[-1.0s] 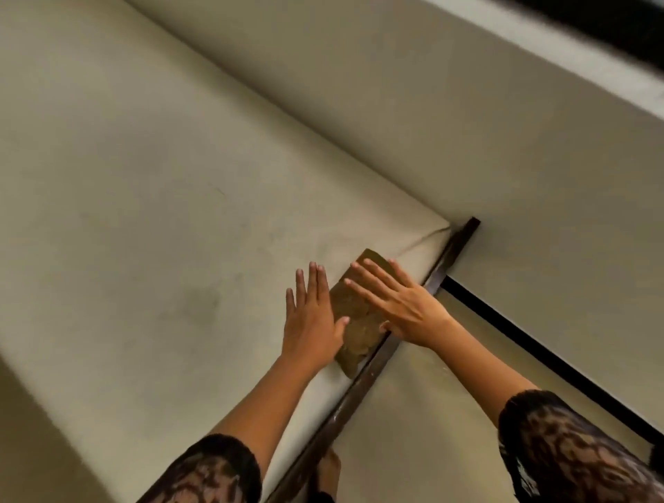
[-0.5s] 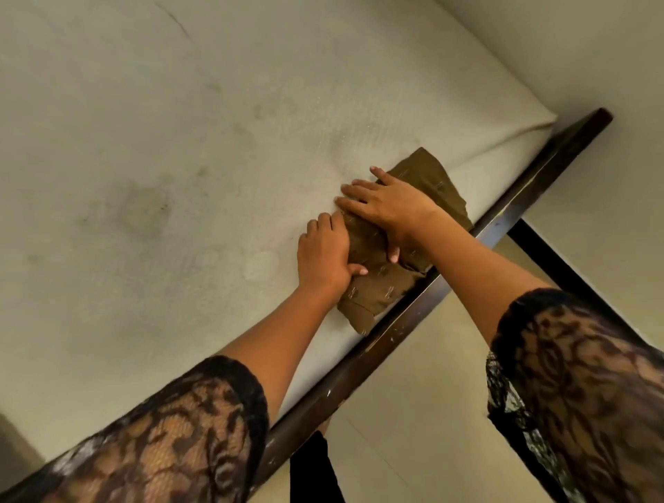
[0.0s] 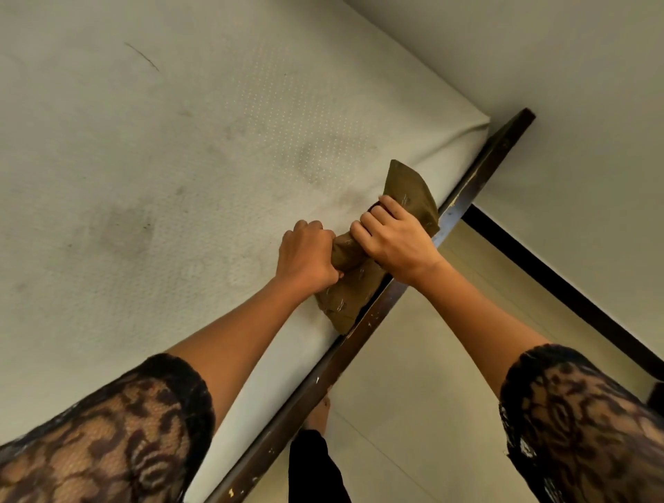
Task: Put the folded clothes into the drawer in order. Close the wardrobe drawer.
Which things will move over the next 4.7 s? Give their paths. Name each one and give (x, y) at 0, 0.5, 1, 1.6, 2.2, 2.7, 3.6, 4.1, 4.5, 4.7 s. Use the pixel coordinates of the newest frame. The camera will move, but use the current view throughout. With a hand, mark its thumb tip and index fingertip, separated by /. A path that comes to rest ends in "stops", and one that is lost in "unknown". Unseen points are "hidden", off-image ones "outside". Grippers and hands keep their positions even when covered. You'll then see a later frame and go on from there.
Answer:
folded brown garment: (371, 249) hidden hidden hidden hidden outside outside outside outside outside
left hand: (342, 263)/(330, 242) (250, 437)/(352, 459) unknown
right hand: (376, 236)/(372, 235) (651, 451)/(636, 284) unknown

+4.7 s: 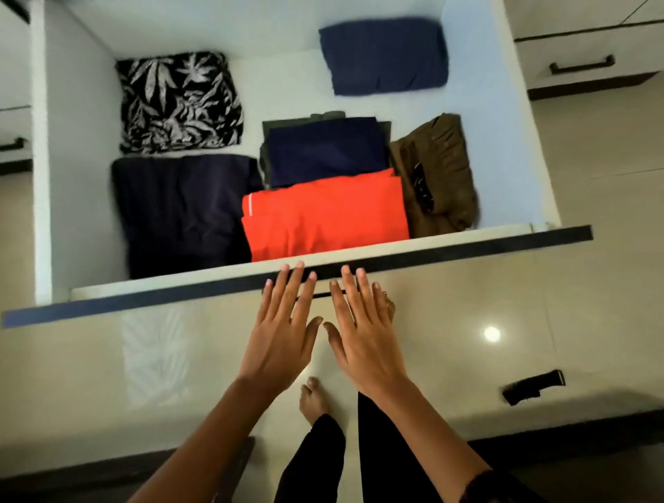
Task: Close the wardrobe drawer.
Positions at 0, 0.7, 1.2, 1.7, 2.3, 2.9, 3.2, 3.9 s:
white wardrobe drawer with black handle: (301, 277) (308, 268) (304, 225) (295, 158) (279, 58) (273, 22) (274, 19) (262, 9)
left hand: (319, 314)/(311, 271) (310, 328)/(304, 278) (301, 294)/(299, 238) (297, 223)/(291, 172) (279, 114)/(272, 82) (263, 83)/(263, 46) (265, 80)/(263, 40) (248, 88)/(218, 25)
right hand: (327, 319)/(336, 279) (315, 326)/(310, 278) (300, 288)/(306, 238) (293, 226)/(299, 178) (288, 107)/(289, 82) (280, 62)/(284, 42) (274, 68)/(285, 41) (259, 75)/(259, 9)

